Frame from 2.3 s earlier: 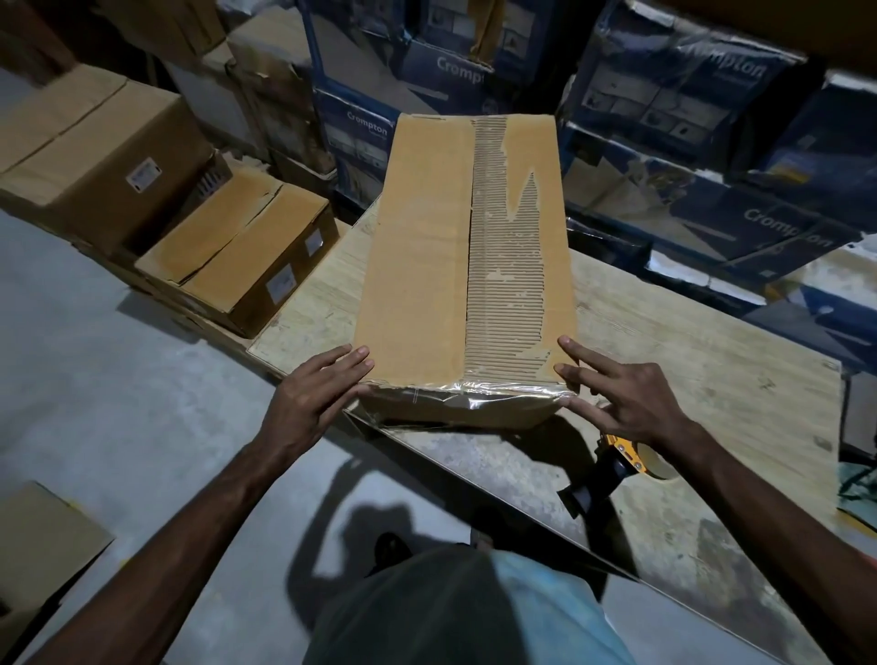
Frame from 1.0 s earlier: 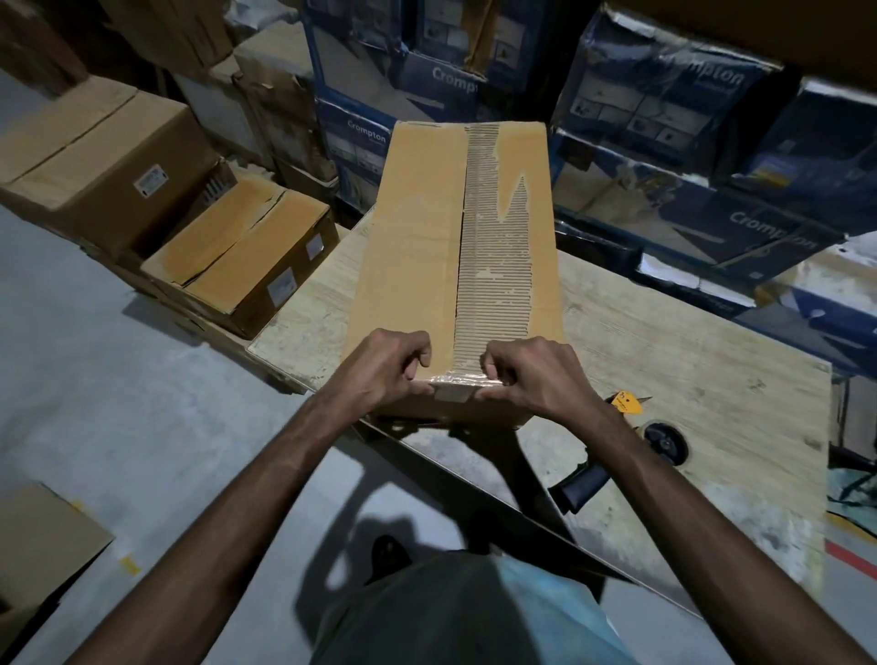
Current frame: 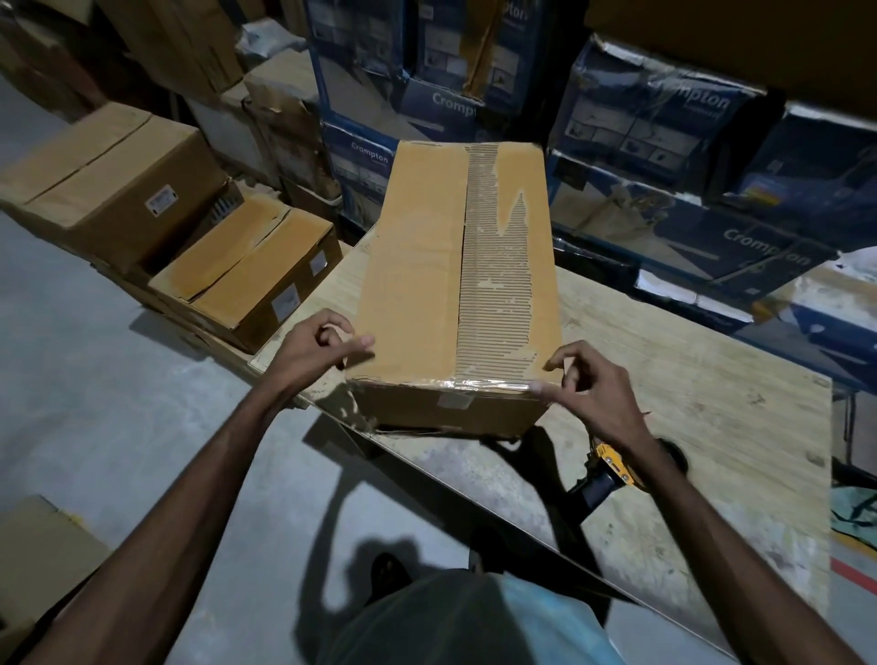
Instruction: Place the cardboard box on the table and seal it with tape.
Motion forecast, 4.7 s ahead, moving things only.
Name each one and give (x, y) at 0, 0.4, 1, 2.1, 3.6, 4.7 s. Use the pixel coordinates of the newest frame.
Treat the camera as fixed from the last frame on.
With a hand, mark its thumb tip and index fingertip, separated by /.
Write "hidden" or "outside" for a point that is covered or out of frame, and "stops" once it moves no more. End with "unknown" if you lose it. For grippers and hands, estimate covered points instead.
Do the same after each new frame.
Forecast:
long cardboard box with torn strip: (458, 281) (454, 283) (404, 317) (476, 292) (436, 294) (444, 284)
yellow and black tape dispenser: (617, 469) (617, 469) (617, 469) (617, 469) (617, 469) (651, 408)
left hand: (371, 342)/(354, 335) (388, 318)/(374, 321) (489, 379)/(424, 402) (393, 359)/(360, 348) (418, 372)/(339, 337) (434, 378)/(448, 388)
right hand: (536, 383)/(554, 367) (519, 335)/(553, 317) (529, 274)/(559, 255) (575, 356)/(561, 307) (502, 313)/(531, 285) (619, 448)/(639, 423)

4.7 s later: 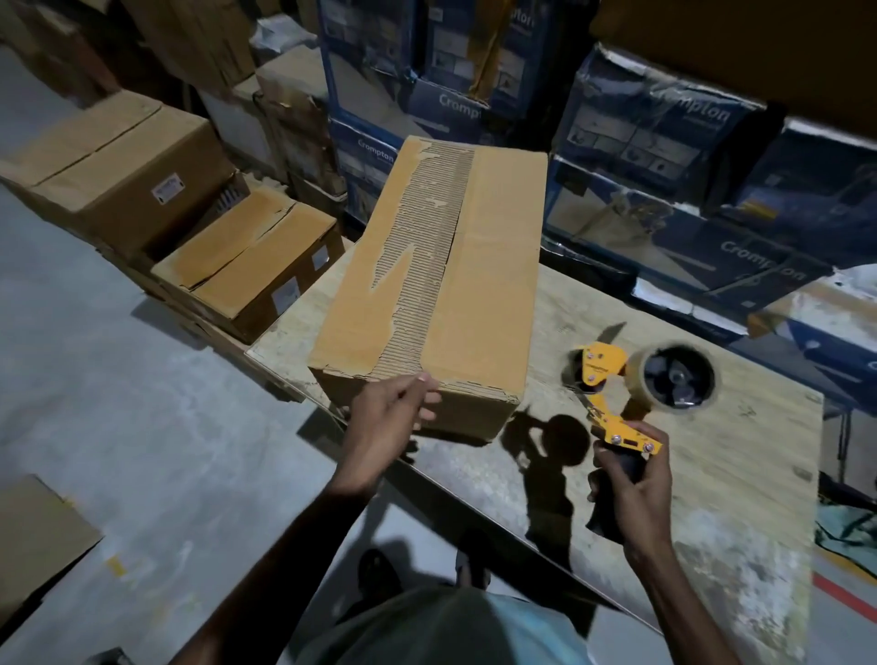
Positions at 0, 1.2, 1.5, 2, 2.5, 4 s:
yellow and black tape dispenser: (633, 411) (496, 416) (475, 406) (448, 362) (468, 362) (463, 370)
left hand: (422, 372)/(436, 383) (417, 453)/(431, 435) (395, 429)/(404, 421) (323, 365)/(325, 363) (297, 350)/(297, 352) (310, 390)/(292, 359)
right hand: (602, 451)/(623, 426) (529, 467)/(514, 428) (511, 452)/(496, 412) (502, 399)/(483, 374) (521, 401)/(500, 374) (514, 406)/(495, 376)

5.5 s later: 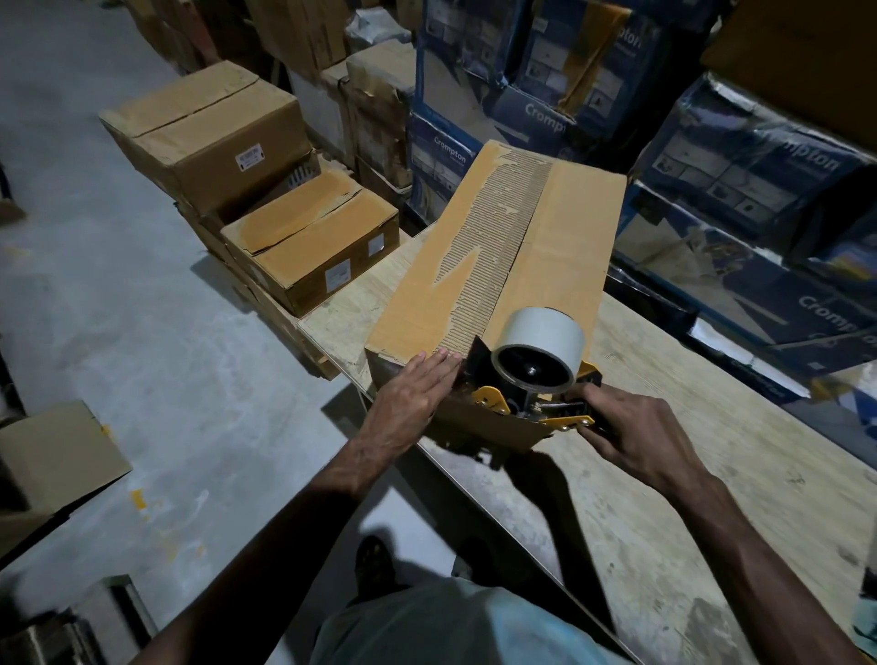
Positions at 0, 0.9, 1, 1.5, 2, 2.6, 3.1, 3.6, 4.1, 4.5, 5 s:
long cardboard box with torn strip: (500, 285) (505, 285) (504, 286) (504, 286) (510, 282) (515, 281) (519, 284) (535, 278) (529, 285) (513, 284) (496, 286)
yellow and black tape dispenser: (532, 384) (589, 405) (588, 405) (631, 421) (644, 428) (692, 449) (654, 466) (624, 452) (647, 502) (657, 493) (619, 480)
left hand: (417, 402)/(450, 372) (494, 452)/(494, 443) (490, 444)/(495, 429) (474, 417)/(522, 378) (524, 460)/(528, 457) (509, 429)/(564, 390) (519, 432)/(554, 391) (541, 420)/(557, 394) (527, 429)/(557, 392) (525, 443)/(558, 392) (414, 355)/(455, 315)
right hand: (578, 429)/(565, 393) (633, 450)/(624, 419) (631, 449)/(622, 417) (675, 471)/(672, 439) (673, 470)/(663, 446) (721, 496)/(714, 461) (663, 502)/(655, 478) (631, 498)/(621, 463) (620, 545)/(628, 515) (610, 491)/(626, 498) (610, 457)/(645, 425)

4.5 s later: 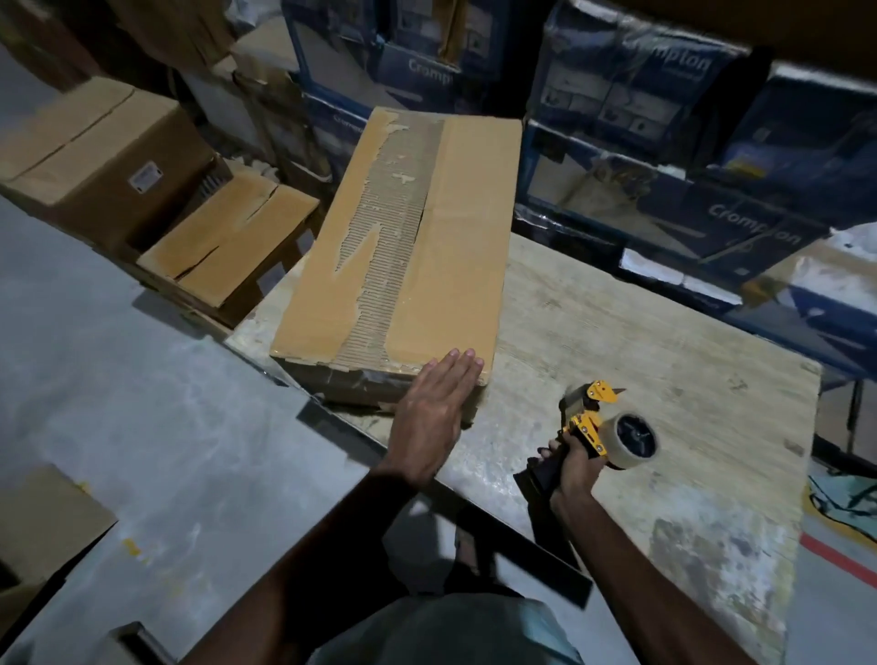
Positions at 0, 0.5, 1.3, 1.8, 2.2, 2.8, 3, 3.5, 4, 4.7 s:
long cardboard box with torn strip: (404, 258) (371, 266) (371, 261) (376, 258) (367, 254) (377, 253) (380, 253) (381, 256) (384, 256) (390, 254)
left hand: (453, 414)/(471, 357) (308, 355)/(335, 305) (280, 378)/(293, 327) (276, 363)/(290, 337) (305, 373)/(316, 353) (374, 377)/(376, 364) (379, 375)/(374, 364) (367, 382)/(358, 358) (314, 372)/(285, 347) (305, 281)/(277, 298)
right hand: (558, 439)/(574, 442) (532, 410)/(556, 372) (467, 399)/(472, 356) (458, 383)/(469, 357) (403, 382)/(411, 366) (376, 376)/(391, 371) (375, 375)/(391, 365) (390, 382)/(404, 356) (447, 395)/(471, 375) (480, 291)/(509, 290)

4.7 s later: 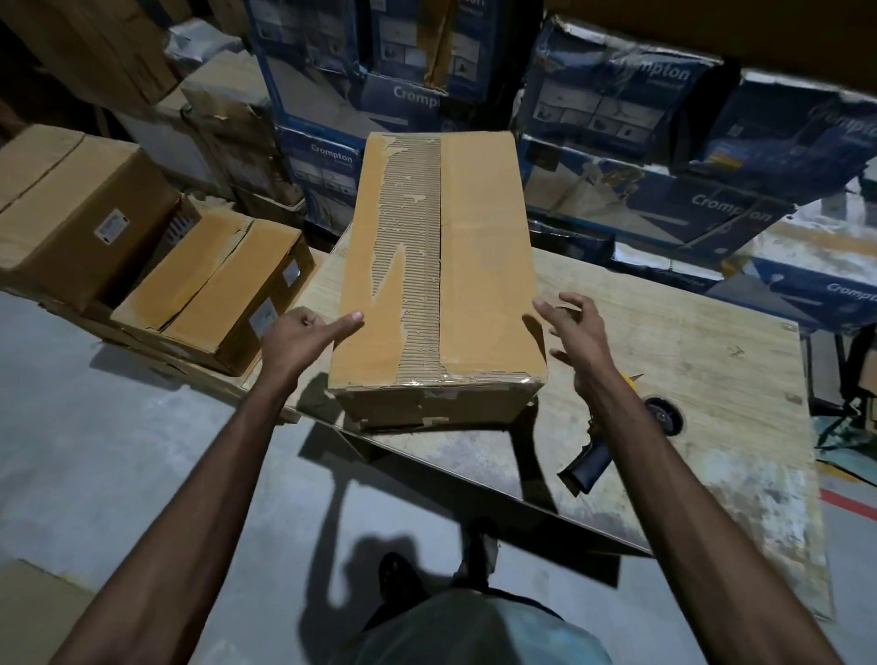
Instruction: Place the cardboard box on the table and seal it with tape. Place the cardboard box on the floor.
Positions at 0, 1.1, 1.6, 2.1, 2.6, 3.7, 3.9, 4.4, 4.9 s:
long cardboard box with torn strip: (438, 274) (723, 284) outside outside outside outside outside outside outside
left hand: (360, 312)/(328, 333) (624, 367)/(571, 329) outside outside outside (868, 560)/(843, 549) (875, 578)/(859, 576) outside outside
right hand: (533, 298)/(552, 294) (814, 431)/(822, 387) outside outside outside outside outside outside outside

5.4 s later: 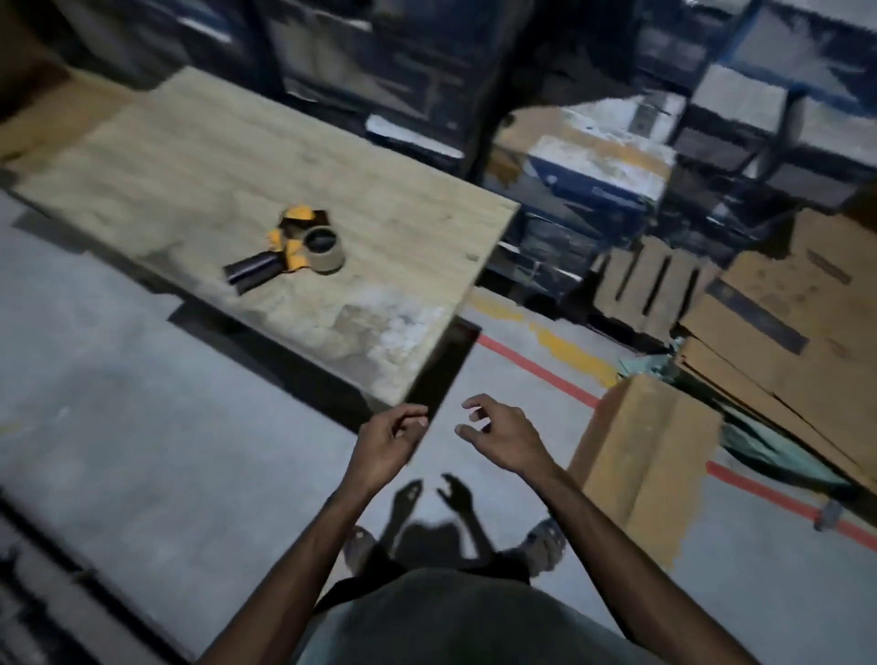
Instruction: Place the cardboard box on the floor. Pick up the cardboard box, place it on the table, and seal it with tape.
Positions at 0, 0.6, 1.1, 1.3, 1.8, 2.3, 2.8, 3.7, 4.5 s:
left hand: (425, 423)/(431, 415) (125, 389)/(141, 385) outside outside outside outside outside outside outside
right hand: (455, 426)/(462, 409) (148, 387)/(163, 370) outside outside outside outside outside outside outside

